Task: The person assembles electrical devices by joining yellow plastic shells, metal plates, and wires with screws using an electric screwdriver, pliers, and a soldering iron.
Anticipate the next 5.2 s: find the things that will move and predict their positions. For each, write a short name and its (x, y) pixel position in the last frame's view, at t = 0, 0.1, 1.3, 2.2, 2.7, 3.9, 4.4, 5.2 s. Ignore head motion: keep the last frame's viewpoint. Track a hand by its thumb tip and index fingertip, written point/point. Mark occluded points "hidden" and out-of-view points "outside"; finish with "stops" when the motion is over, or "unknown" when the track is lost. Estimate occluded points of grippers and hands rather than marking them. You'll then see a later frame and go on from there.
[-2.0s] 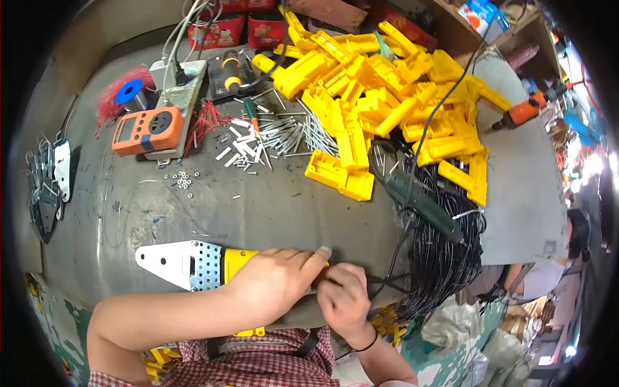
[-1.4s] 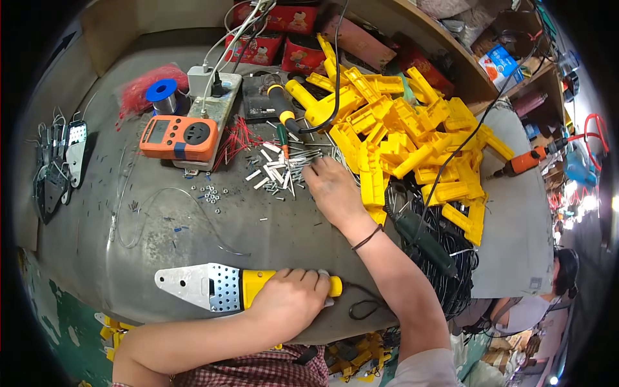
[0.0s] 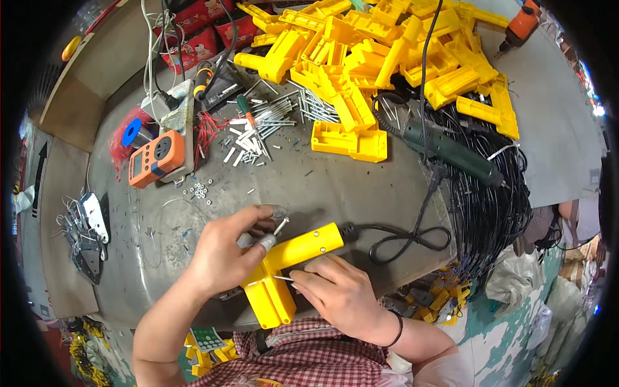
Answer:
yellow pipe welder with metal plate and cord: (263, 271) (266, 273) (303, 257) (273, 267) (280, 267) (284, 225) (283, 241) (284, 244)
dark green electric screwdriver: (453, 153) (453, 153) (524, 135) (451, 225) (468, 279) (415, 362) (397, 359) (343, 380)
left hand: (263, 252)/(274, 218) (262, 253)/(274, 222) (322, 267)/(324, 230) (334, 284)/(338, 247) (340, 278)/(342, 248) (343, 220)/(335, 195) (297, 274)/(283, 218) (285, 279)/(288, 232)
right hand: (307, 290)/(301, 275) (305, 284)/(298, 269) (517, 122)/(525, 104) (397, 264)/(413, 173) (374, 307)/(385, 226) (316, 358)/(316, 305) (321, 361)/(315, 316) outside/(275, 329)

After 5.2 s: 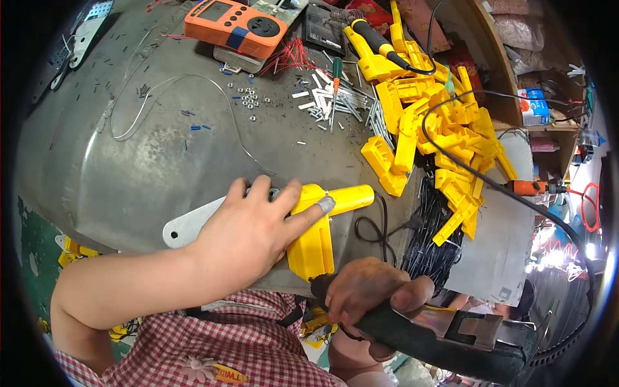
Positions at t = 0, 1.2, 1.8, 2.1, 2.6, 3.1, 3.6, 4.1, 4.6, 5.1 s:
yellow pipe welder with metal plate and cord: (306, 213) (288, 254) (292, 245) (289, 243) (286, 245) (288, 243) (291, 247) (303, 239) (303, 239) (287, 245)
dark green electric screwdriver: (435, 334) (444, 275) (412, 259) (401, 254) (400, 252) (397, 250) (386, 249) (391, 248) (387, 247) (394, 249)
left hand: (277, 245)/(325, 207) (265, 267)/(297, 251) (237, 269)/(269, 210) (233, 261)/(267, 211) (231, 262)/(264, 216) (238, 255)/(270, 215) (238, 237)/(272, 207) (258, 238)/(292, 204) (240, 156)/(253, 141) (233, 238)/(234, 224)
right hand: (377, 367)/(397, 296) (366, 299)/(378, 233) (449, 256)/(440, 235) (438, 252)/(429, 233) (435, 250)/(428, 230) (427, 251)/(422, 230) (418, 246)/(411, 226) (422, 249)/(415, 221) (423, 246)/(414, 221) (427, 247)/(421, 224)

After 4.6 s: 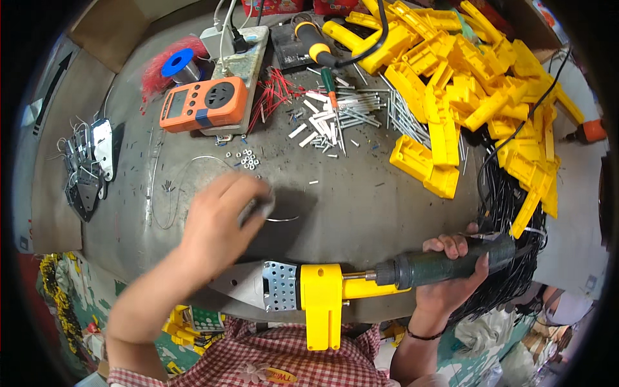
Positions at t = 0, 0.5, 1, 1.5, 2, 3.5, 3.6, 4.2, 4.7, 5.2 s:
dark green electric screwdriver: (445, 264) (450, 268) (452, 272) (456, 271) (458, 271) (448, 288) stops
left hand: (259, 215)/(260, 203) (274, 284)/(268, 275) (279, 285)/(278, 277) (284, 288)/(286, 276) (287, 289)/(291, 275) (282, 288)/(292, 237) (272, 221)/(269, 190) (260, 267)/(257, 263) (275, 302)/(269, 296) (279, 299)/(280, 291)
right hand: (487, 256)/(475, 225) (490, 260)/(480, 230) (489, 269)/(480, 240) (492, 267)/(485, 240) (493, 265)/(487, 241) (488, 291)/(483, 258) (487, 292)/(482, 256) (488, 290)/(483, 254) (486, 290)/(480, 258) (486, 295)/(481, 263)

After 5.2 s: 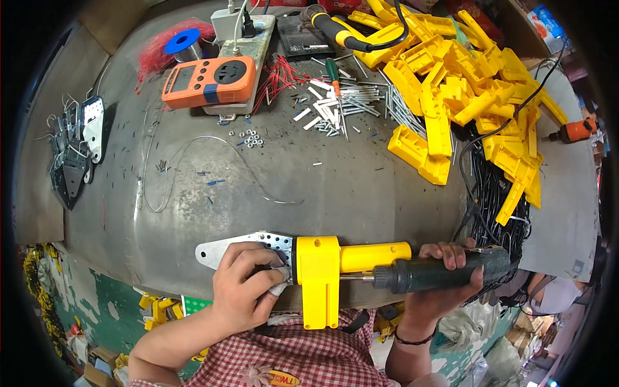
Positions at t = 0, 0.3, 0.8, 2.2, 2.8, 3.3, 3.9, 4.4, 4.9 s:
yellow pipe welder with metal plate and cord: (317, 259) (319, 259) (316, 258) (140, 210) (147, 202) (147, 202) (147, 210) (112, 219) (105, 316)
dark green electric screwdriver: (443, 272) (442, 272) (522, 226) (486, 218) stops
left hand: (279, 285)/(281, 275) (283, 285)/(279, 278) (273, 280)/(272, 248) (130, 236)/(129, 223) (217, 314)/(218, 306) (212, 320)/(207, 307) (162, 269)/(143, 262) (102, 220)/(91, 180) (76, 353)/(71, 348)
right hand: (483, 270)/(475, 240) (483, 268)/(475, 241) (538, 204)/(526, 199) (229, 61)/(244, 49) (211, 147)/(222, 123) (215, 311)/(208, 301) (146, 163)/(144, 159) (315, 91)/(316, 81) (379, 36)/(378, 38)

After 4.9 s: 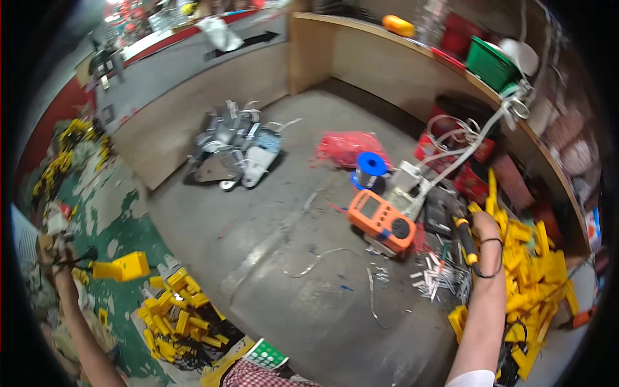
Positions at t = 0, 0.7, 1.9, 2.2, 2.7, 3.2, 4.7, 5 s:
metal heating plate with white wires: hidden (203, 164) (355, 351) (347, 353) (354, 351) (355, 352) (378, 368) (378, 368)
yellow plastic half shell: (481, 313) (481, 313) (481, 313) (481, 313) (481, 313) (486, 308) (370, 321) (384, 320)
yellow plastic half shell: (481, 221) (481, 243) (454, 234) stops
long silver screw: hidden hidden hidden hidden hidden hidden (394, 340) (411, 340)
left hand: (65, 250)/(64, 240) (184, 189)/(174, 167) (376, 364)/(395, 359) (362, 369)/(379, 349) (362, 374)/(382, 351) (360, 382)/(393, 349) (364, 346)/(372, 311) (377, 348)/(380, 318)
right hand: (474, 220)/(473, 219) (466, 234)/(464, 231) (397, 379)/(427, 353) (387, 378)/(430, 353) (380, 375)/(428, 352) (463, 330)/(484, 321) (399, 358)/(403, 339) (408, 357)/(416, 330)

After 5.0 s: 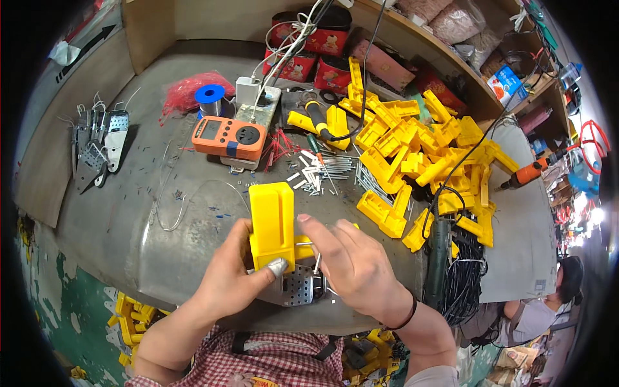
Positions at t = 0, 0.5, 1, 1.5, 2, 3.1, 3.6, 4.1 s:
dark green electric screwdriver: (438, 263) (438, 263) (438, 263) (438, 263) (438, 263) (471, 268) (422, 289) (416, 293)
metal heating plate with white wires: (280, 290) (280, 290) (280, 290) (280, 290) (265, 283) (258, 289) stops
yellow plastic half shell: (274, 235) (278, 233) (300, 246) (336, 254) (339, 275) (318, 290) stops
long silver screw: (304, 244) (286, 224) (296, 246) (298, 263) (317, 277) hidden hidden hidden
long silver screw: hidden (357, 263) (349, 259) (303, 295) (315, 300) hidden hidden hidden
left hand: (280, 268)/(268, 234) (279, 259)/(282, 226) (297, 276)/(293, 241) (323, 304)/(316, 246) (301, 312)/(313, 268) (287, 320)/(301, 278) stops
right hand: (317, 266)/(298, 228) (327, 268)/(331, 244) (352, 259)/(354, 237) (370, 281)/(365, 252) (358, 302)/(357, 276) (464, 276)/(463, 258) (453, 282)/(443, 264) (447, 288)/(440, 270)

